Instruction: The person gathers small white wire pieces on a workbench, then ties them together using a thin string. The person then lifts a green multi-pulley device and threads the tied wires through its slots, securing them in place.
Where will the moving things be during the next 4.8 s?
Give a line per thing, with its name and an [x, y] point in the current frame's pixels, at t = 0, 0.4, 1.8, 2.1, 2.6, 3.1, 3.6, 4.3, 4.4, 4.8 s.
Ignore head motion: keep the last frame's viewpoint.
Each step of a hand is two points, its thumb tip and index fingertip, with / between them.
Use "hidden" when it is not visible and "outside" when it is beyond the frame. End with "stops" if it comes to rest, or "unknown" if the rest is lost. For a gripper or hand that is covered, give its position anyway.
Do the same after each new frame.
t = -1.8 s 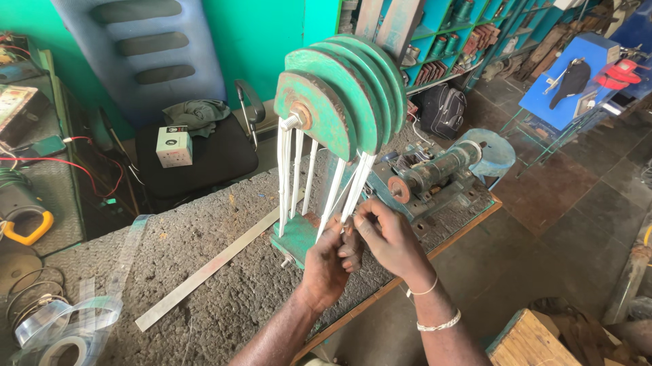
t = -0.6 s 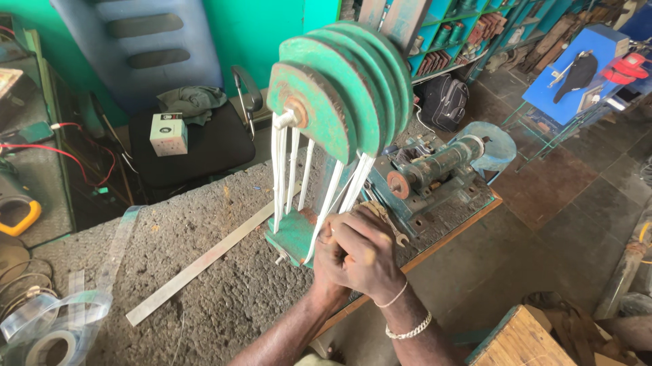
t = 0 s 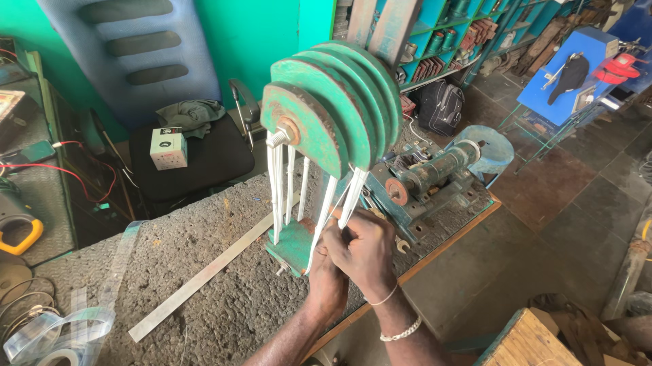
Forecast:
green multi-pulley winding frame with white wire coils: [320, 165] [320, 165] [335, 133] [334, 142] [327, 155] [327, 155] [312, 158] [327, 163] [327, 163] [321, 163]
thin white tying string: [336, 213] [333, 225] hidden hidden hidden hidden [347, 230] [337, 223] stops
left hand: [343, 243]/[355, 244] [335, 237]/[350, 243] [348, 268]/[306, 218] [302, 235]/[331, 254] [310, 217]/[329, 225] [316, 219]/[330, 231] [312, 220]/[328, 230] [320, 228]/[342, 234] [314, 227]/[334, 230] [316, 224]/[334, 239]
right hand: [334, 223]/[334, 209] [336, 233]/[345, 228] [357, 162]/[362, 141] [353, 170]/[360, 146] [353, 226]/[354, 232] [339, 241]/[338, 240] [355, 235]/[356, 232] [342, 226]/[349, 231] [342, 226]/[349, 229] [342, 223]/[349, 225]

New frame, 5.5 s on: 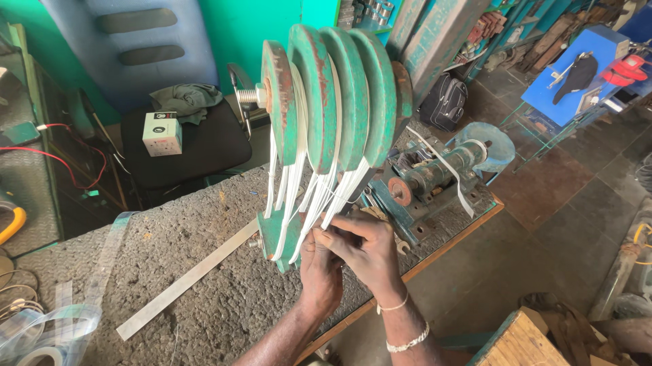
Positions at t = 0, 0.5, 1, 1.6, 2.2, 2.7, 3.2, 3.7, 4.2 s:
green multi-pulley winding frame with white wire coils: [321, 171] [313, 168] [327, 157] [298, 171] [296, 168] [307, 165] [307, 165] [311, 171] [309, 181]
thin white tying string: hidden hidden hidden hidden [341, 213] [329, 221] [320, 220] [323, 223] [326, 227]
left hand: [323, 233]/[336, 224] [319, 228]/[335, 227] [360, 283]/[314, 226] [312, 217]/[330, 226] [314, 220]/[328, 229] [317, 221]/[330, 231] [318, 217]/[341, 227] [321, 225]/[339, 221] [316, 222]/[330, 226]
right hand: [325, 234]/[330, 222] [315, 230]/[324, 228] [366, 165]/[368, 135] [344, 233]/[342, 231] [352, 227]/[352, 220] [341, 217]/[334, 216] [319, 230]/[340, 227] [321, 226]/[324, 207] [327, 227]/[324, 214]

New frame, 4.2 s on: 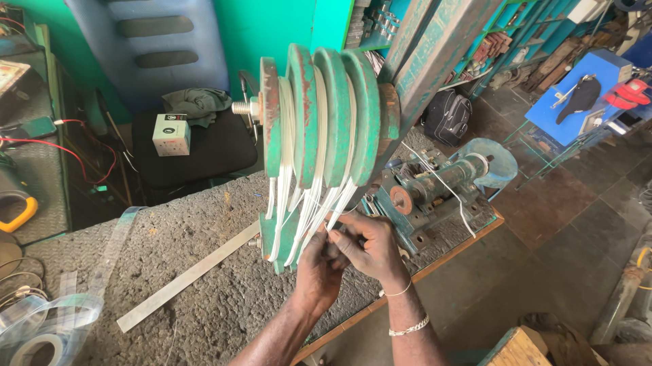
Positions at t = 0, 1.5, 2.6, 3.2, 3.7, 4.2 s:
green multi-pulley winding frame with white wire coils: [316, 185] [292, 151] [289, 138] [288, 141] [273, 160] [276, 154]
blue-handled wire cutters: [373, 203] [373, 203] [373, 203] [373, 203] [369, 185] [364, 167]
left hand: [322, 226]/[335, 230] outside outside outside outside/[177, 19] [184, 17]/outside
right hand: [332, 229]/[330, 217] [324, 124]/[316, 106] [383, 67]/[377, 62] [405, 176]/[409, 165] [356, 205]/[363, 192] [361, 155]/[360, 153]

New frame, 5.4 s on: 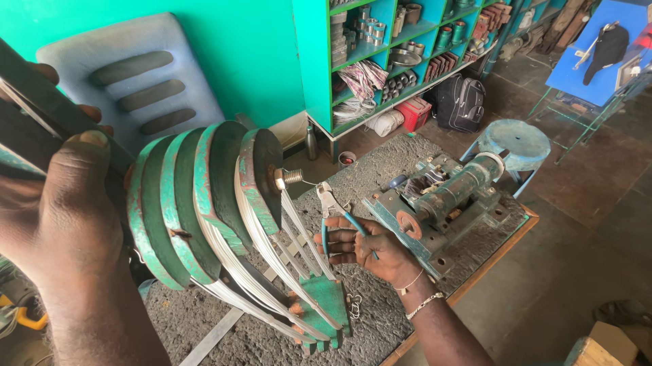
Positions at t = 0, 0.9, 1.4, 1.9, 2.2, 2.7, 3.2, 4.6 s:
green multi-pulley winding frame with white wire coils: [224, 249] [213, 248] [192, 224] [261, 234] [305, 240] [279, 239] [287, 234] [380, 213]
blue-handled wire cutters: [334, 213] [368, 247] [388, 260] [388, 260] [388, 260] [388, 260] [388, 260] hidden
small steel spanner: [353, 228] [353, 228] [353, 228] [362, 224] [367, 221] [379, 216] [384, 297] hidden
left hand: [96, 151]/[46, 95] [73, 145]/[58, 102] [101, 137]/[83, 101] unknown
right hand: [356, 239]/[329, 221] [375, 256]/[379, 250] [378, 270]/[380, 255] [368, 252]/[365, 238] [343, 222]/[348, 212] [364, 214]/[366, 214] [400, 315]/[389, 283] [374, 298]/[388, 304]

